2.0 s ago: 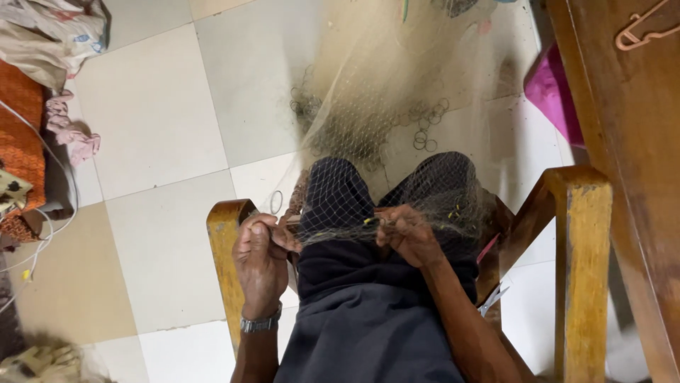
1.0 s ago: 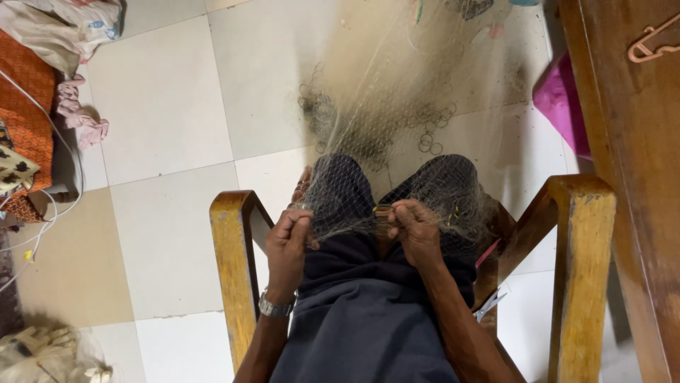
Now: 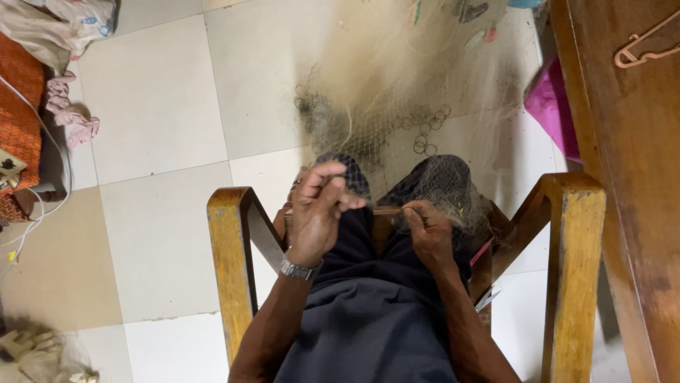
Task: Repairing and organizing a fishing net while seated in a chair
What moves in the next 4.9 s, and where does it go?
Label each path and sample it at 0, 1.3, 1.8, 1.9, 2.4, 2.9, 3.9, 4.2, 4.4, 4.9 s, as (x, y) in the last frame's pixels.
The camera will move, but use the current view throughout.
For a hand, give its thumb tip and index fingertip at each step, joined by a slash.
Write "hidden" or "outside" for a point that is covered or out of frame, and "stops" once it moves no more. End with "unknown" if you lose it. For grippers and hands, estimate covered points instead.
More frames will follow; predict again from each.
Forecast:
translucent fishing net with rings and floats: (391, 117) hidden (388, 71) (395, 61) (355, 64) (378, 91) (393, 102) (401, 110) (406, 111) (374, 107)
right hand: (410, 208)/(404, 209) (404, 189)/(445, 149) outside outside (541, 261)/(529, 260) (356, 292)/(348, 268) (456, 201)/(461, 211) (594, 315)/(610, 284) (657, 305)/(630, 293) (627, 307)/(641, 298)

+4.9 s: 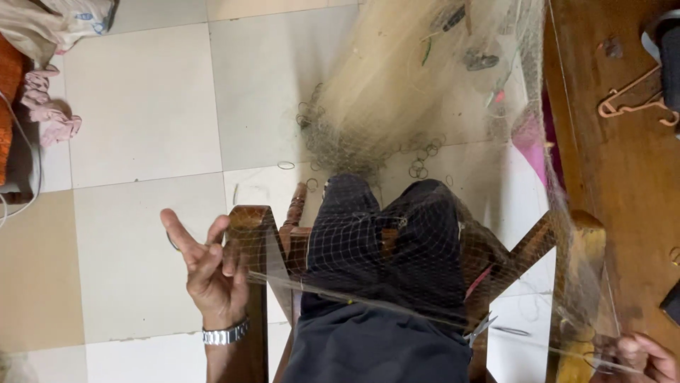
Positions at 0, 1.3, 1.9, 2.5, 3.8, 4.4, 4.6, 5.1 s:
translucent fishing net with rings and floats: (404, 144) (418, 115) (401, 115) (402, 123) (414, 134) (420, 134) (414, 134) (403, 125)
left hand: (219, 250)/(163, 212) (383, 167)/(400, 139) (180, 60)/(197, 54) (238, 100)/(256, 81) (388, 192)/(369, 189) (384, 207)/(379, 212) (382, 230)/(382, 226) (390, 247)/(392, 243)
right hand: (624, 344)/(635, 335) (506, 352)/(499, 336) (521, 349)/(502, 329) (520, 347)/(502, 323) (511, 343)/(490, 323) (501, 320)/(487, 309) (487, 312)/(479, 297) (419, 242)/(410, 238)

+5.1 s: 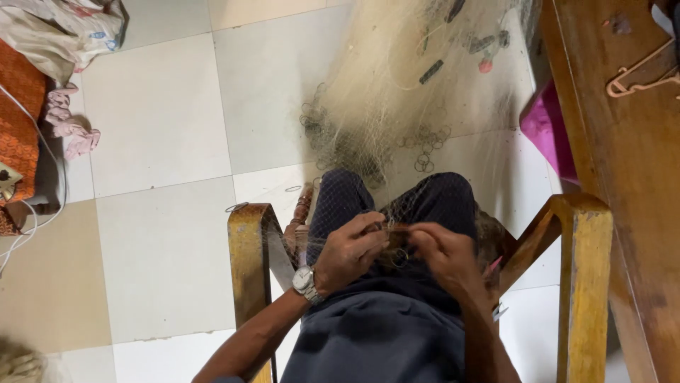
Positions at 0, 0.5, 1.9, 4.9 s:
left hand: (387, 239)/(389, 235) (370, 228)/(372, 234) (373, 226)/(372, 216) (298, 158)/(308, 158)
right hand: (418, 233)/(409, 230) (401, 225)/(396, 220) (405, 251)/(401, 254) outside

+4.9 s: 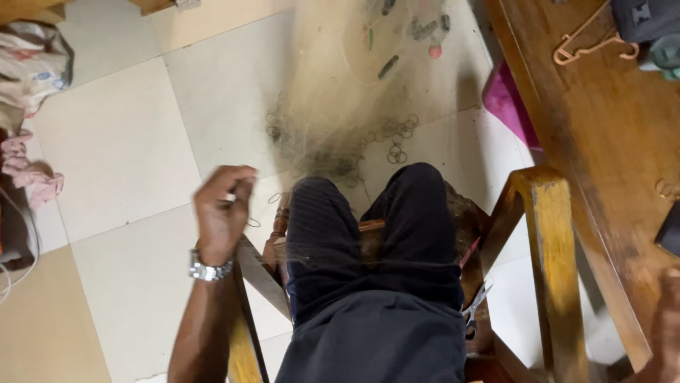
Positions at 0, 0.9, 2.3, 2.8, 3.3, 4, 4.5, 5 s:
translucent fishing net with rings and floats: (351, 112) (345, 128) (303, 130) (306, 120) (319, 104) (325, 104) (324, 109) (324, 112)
left hand: (248, 176)/(257, 175) (263, 273)/(255, 247) (122, 233)/(148, 223) (248, 288)/(250, 283) (328, 255)/(314, 239) (236, 252)/(250, 255) (179, 225)/(204, 232) (152, 208)/(161, 214)
right hand: (663, 278)/(658, 268) (440, 254)/(447, 237) (254, 317)/(252, 320) (273, 243)/(259, 249) (236, 267)/(222, 274) (365, 241)/(368, 224) (356, 249)/(353, 244) (358, 262)/(352, 259)

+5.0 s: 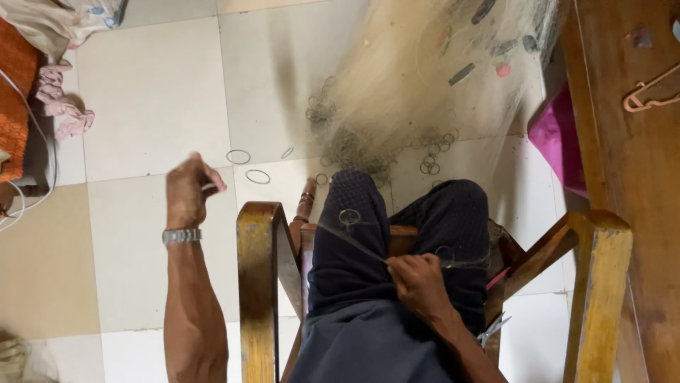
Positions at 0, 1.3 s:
translucent fishing net with rings and floats: (398, 112) (418, 126)
left hand: (204, 172)/(212, 179) (372, 288)/(368, 290)
right hand: (393, 270)/(388, 266) (367, 268)/(357, 255)

